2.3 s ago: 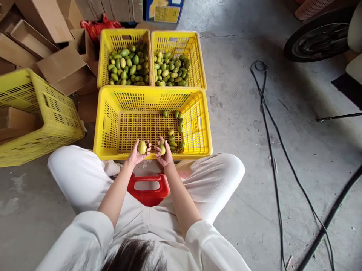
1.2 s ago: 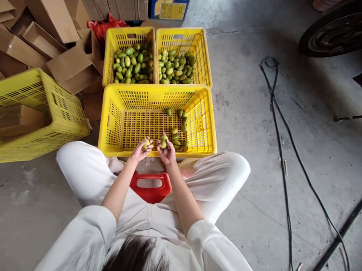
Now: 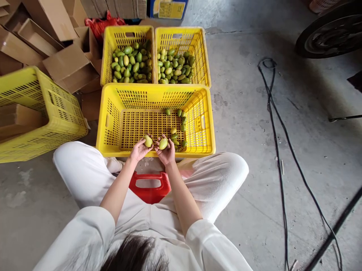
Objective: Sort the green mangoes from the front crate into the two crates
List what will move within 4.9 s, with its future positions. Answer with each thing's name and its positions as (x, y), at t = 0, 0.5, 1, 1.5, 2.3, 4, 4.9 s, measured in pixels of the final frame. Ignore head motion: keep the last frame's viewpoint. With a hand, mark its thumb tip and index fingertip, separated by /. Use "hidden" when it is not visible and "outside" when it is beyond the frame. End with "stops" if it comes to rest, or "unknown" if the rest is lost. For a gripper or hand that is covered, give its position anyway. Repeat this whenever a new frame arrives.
right hand: (167, 138)/(164, 136) (165, 138)/(163, 140) (161, 141)/(162, 139) (167, 139)/(164, 135) (162, 139)/(161, 136) (162, 144)/(161, 144) (179, 124)/(179, 118)

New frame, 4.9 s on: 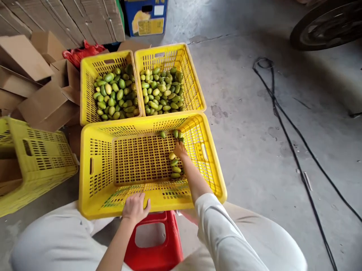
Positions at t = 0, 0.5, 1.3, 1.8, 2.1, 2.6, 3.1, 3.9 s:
plump green mango: (175, 134) (176, 134) (149, 157) (144, 188) (137, 209) (125, 200) (124, 205) (129, 199)
small pale green mango: hidden hidden hidden hidden (146, 208) (162, 206) (160, 204) (160, 201)
left hand: (148, 200)/(146, 201) (147, 204)/(147, 204) (147, 201)/(145, 203) (134, 190)/(143, 181) (139, 209)/(142, 191) (127, 191)/(131, 191) (132, 201)/(130, 200) (128, 193)/(134, 190)
right hand: (176, 151)/(176, 143) (174, 138)/(178, 130) (148, 160)/(146, 154) (137, 195)/(138, 183) (145, 213)/(140, 194) (156, 196)/(160, 191) (153, 198)/(155, 191) (155, 189)/(151, 185)

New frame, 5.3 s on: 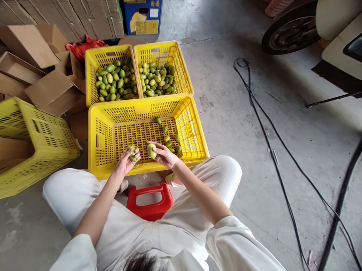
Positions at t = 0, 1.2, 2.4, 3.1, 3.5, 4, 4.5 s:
right hand: (153, 149)/(150, 143) (153, 143)/(153, 143) (154, 143)/(152, 140) (152, 146)/(151, 143) (155, 141)/(150, 141) stops

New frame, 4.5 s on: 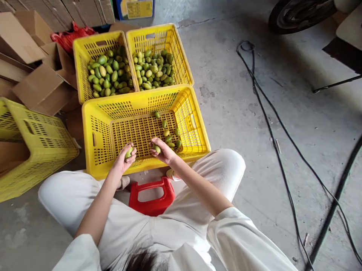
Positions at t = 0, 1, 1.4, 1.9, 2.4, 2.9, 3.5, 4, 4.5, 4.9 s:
plump green mango: (129, 152) (137, 154) (131, 158) (132, 159) (134, 148) (135, 151) stops
small pale green mango: (157, 148) (153, 144) (156, 148) (156, 152) (150, 143) (153, 146) (151, 146) (155, 148) (152, 145) (152, 144)
left hand: (132, 146)/(133, 146) (135, 149)/(138, 145) (137, 150)/(135, 150) (138, 151)/(138, 150) (133, 147)/(132, 142) stops

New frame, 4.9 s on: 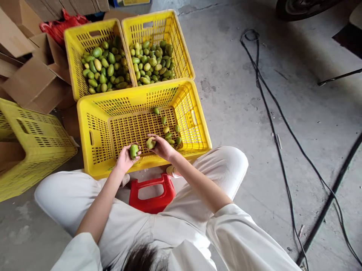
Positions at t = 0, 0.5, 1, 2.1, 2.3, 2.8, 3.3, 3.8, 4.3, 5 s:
plump green mango: (134, 151) (131, 155) (129, 148) (139, 149) (131, 147) (134, 153) (131, 152) (135, 148) (131, 152) (125, 150)
left hand: (133, 145)/(137, 144) (135, 144)/(134, 146) (129, 142)/(130, 139) (139, 149)/(140, 146) (132, 144)/(132, 143) (135, 143)/(139, 150) (134, 145)/(134, 145) (133, 144)/(136, 142) (128, 141)/(134, 144) (123, 141)/(127, 144)
right hand: (151, 139)/(149, 135) (148, 139)/(151, 138) (150, 139)/(154, 134) (148, 140)/(147, 139) (149, 144)/(145, 133) (143, 143)/(148, 148) (146, 142)/(147, 141) (152, 138)/(151, 132) (152, 134)/(151, 138) (154, 133)/(152, 140)

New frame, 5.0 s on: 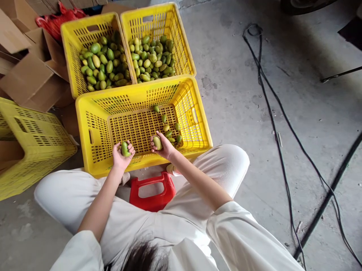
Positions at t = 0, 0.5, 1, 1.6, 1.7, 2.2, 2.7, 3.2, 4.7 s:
plump green mango: (125, 149) (127, 153) (132, 146) (130, 147) (128, 146) (128, 153) (129, 154) (89, 71) hidden
small pale green mango: (158, 143) (159, 143) (153, 137) (158, 141) (160, 139) (157, 150) (139, 47) hidden hidden
left hand: (122, 140)/(127, 142) (131, 141)/(129, 146) (130, 141)/(131, 140) (127, 142)/(131, 141) (125, 140)/(127, 140) (125, 146)/(130, 148) (126, 149)/(129, 150) (72, 73)/(85, 76) (172, 131)/(173, 126)
right hand: (154, 131)/(152, 138) (152, 134)/(155, 136) (155, 133)/(152, 130) (158, 136)/(157, 135) (159, 133)/(160, 133) (157, 140)/(154, 142) (164, 120)/(163, 116) (160, 145)/(162, 138) (162, 146)/(162, 146)

